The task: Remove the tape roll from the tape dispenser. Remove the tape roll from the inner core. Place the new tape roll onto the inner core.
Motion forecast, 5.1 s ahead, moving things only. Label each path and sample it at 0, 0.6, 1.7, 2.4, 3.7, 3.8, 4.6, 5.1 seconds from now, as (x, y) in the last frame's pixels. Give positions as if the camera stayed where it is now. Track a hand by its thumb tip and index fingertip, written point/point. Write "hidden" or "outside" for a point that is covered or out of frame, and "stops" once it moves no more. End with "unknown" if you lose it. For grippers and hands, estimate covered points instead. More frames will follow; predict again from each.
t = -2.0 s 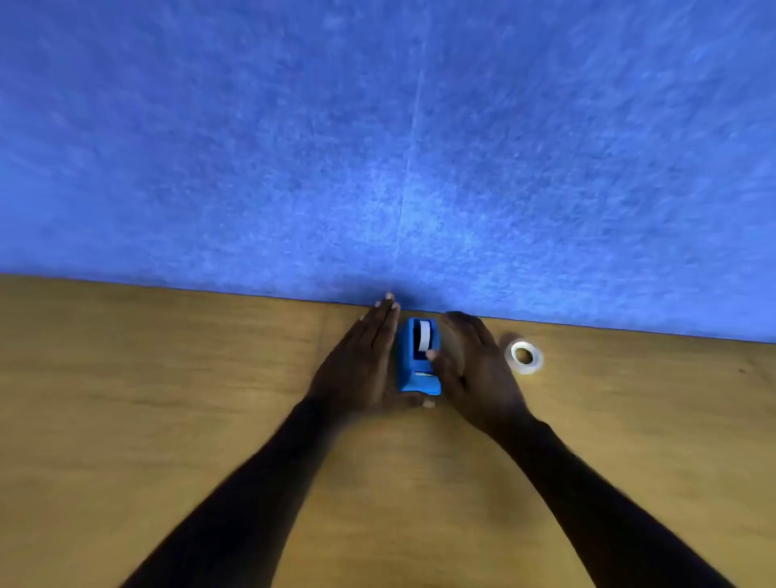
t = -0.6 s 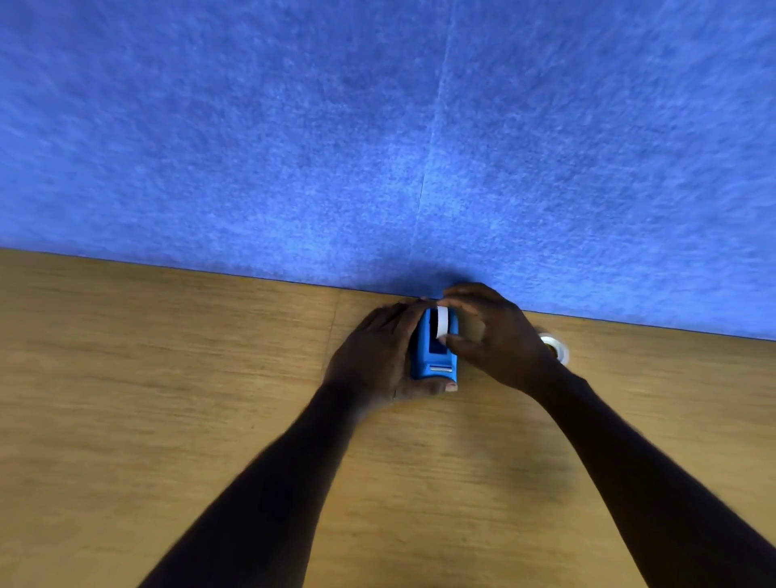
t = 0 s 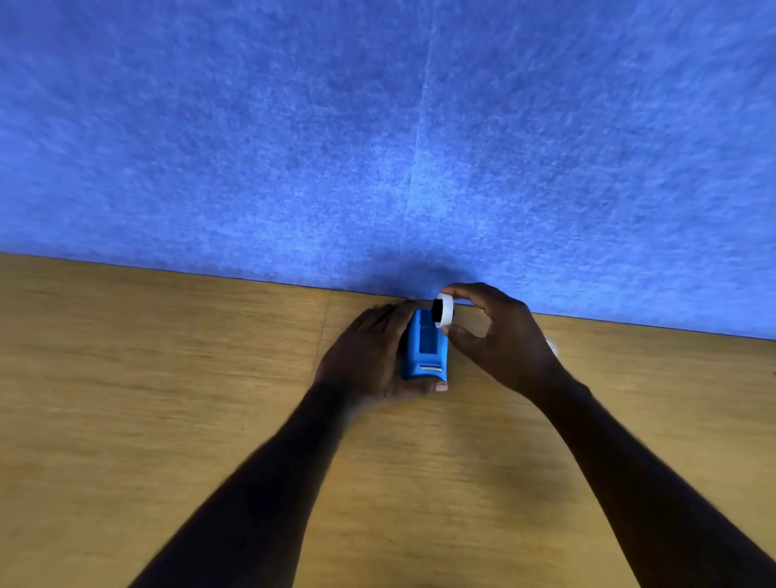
thin white tape roll: (446, 310) (499, 360) (532, 350) (549, 348) (553, 342) (559, 341) (588, 339) (592, 340)
black inner core: (439, 310) (492, 361) (525, 352) (541, 348) (538, 344) (543, 346) (537, 349) (530, 362)
left hand: (446, 385)/(416, 296) (464, 372)/(472, 348) (520, 356)/(526, 336) (534, 351)/(532, 328) (524, 349)/(527, 326) (527, 347)/(530, 327) (522, 351)/(532, 338) (519, 368)/(518, 353)
right hand: (444, 327)/(443, 289) (498, 382)/(499, 333) (535, 365)/(531, 338) (542, 363)/(539, 339) (555, 356)/(545, 338) (559, 354)/(549, 346) (588, 348)/(596, 336) (524, 368)/(551, 342)

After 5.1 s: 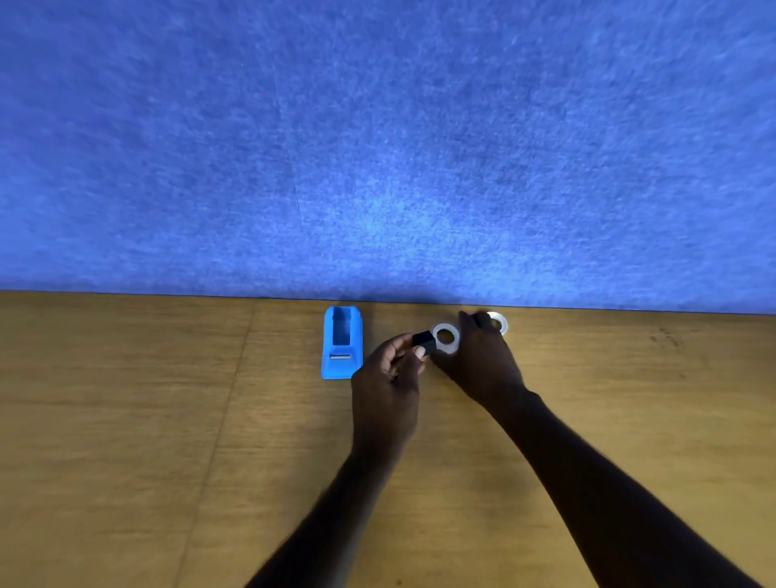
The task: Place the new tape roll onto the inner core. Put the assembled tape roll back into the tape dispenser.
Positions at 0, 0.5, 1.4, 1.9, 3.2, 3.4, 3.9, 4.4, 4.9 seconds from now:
black inner core: (423, 342) (416, 324) (401, 317) hidden (342, 309) (337, 310) (337, 317) stops
thicker white tape roll: (445, 338) (429, 316) (403, 318) (394, 321) (323, 303) (316, 303) (316, 309) stops
left hand: (414, 348)/(414, 335) (404, 329)/(407, 317) (389, 325)/(393, 308) (388, 327)/(397, 308) (347, 353)/(316, 285) (357, 371)/(331, 292) stops
right hand: (433, 352)/(457, 327) (426, 333)/(426, 299) (405, 333)/(395, 308) (402, 335)/(391, 312) (342, 327)/(344, 292) (337, 327)/(338, 290) (341, 334)/(340, 296) (342, 337)/(338, 301) (333, 329)/(337, 298)

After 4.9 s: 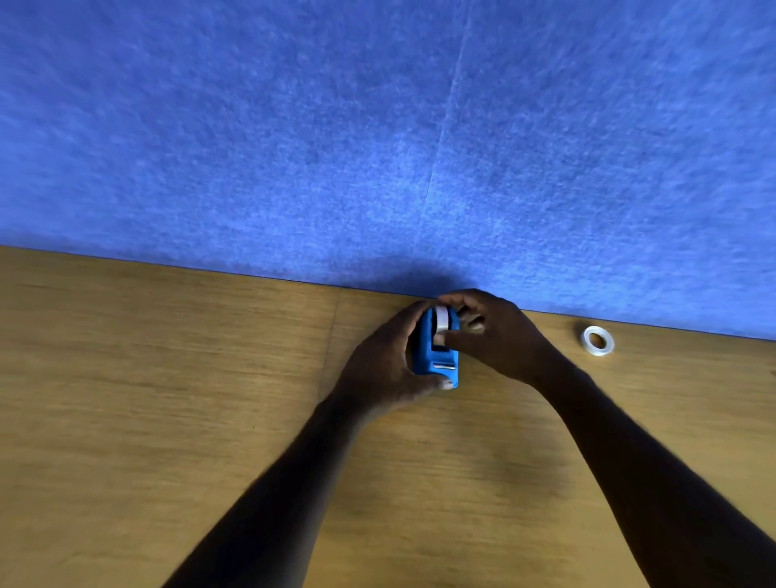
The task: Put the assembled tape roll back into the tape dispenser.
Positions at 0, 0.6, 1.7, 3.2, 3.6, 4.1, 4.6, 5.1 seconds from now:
left hand: (457, 385)/(444, 298) (457, 385)/(448, 304) (445, 318)/(443, 306) (448, 320)/(446, 305) (447, 324)/(444, 302) (446, 326)/(442, 302) stops
right hand: (434, 335)/(436, 299) (442, 313)/(442, 306) (450, 300)/(442, 307) (457, 290)/(449, 298) (459, 288)/(449, 298) (458, 284)/(449, 294) (459, 277)/(451, 288) (465, 278)/(456, 290)

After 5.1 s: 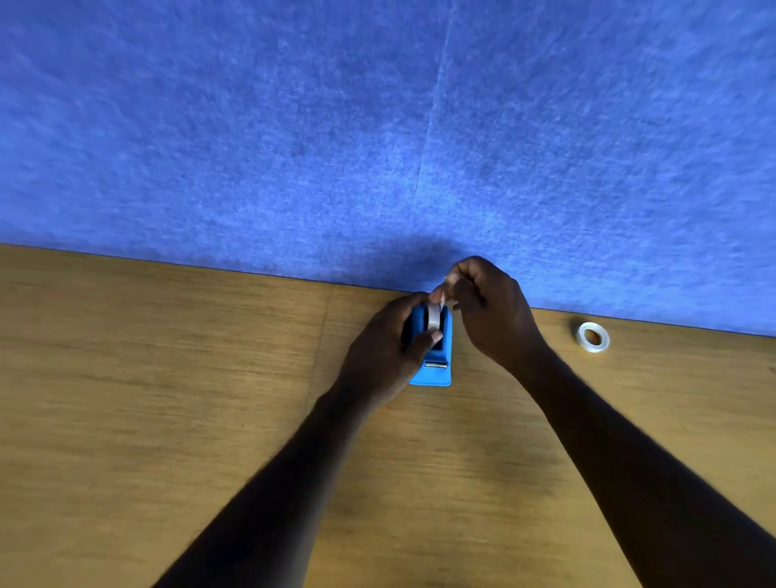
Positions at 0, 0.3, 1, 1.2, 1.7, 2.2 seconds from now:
left hand: (437, 328)/(430, 297) (434, 330)/(431, 299) (407, 344)/(424, 297) (407, 344)/(425, 297) (408, 346)/(425, 296) (407, 340)/(411, 288)
right hand: (457, 274)/(448, 286) (455, 282)/(446, 289) (447, 365)/(443, 358) (445, 370)/(443, 365) (444, 375)/(444, 370) (449, 379)/(447, 369)

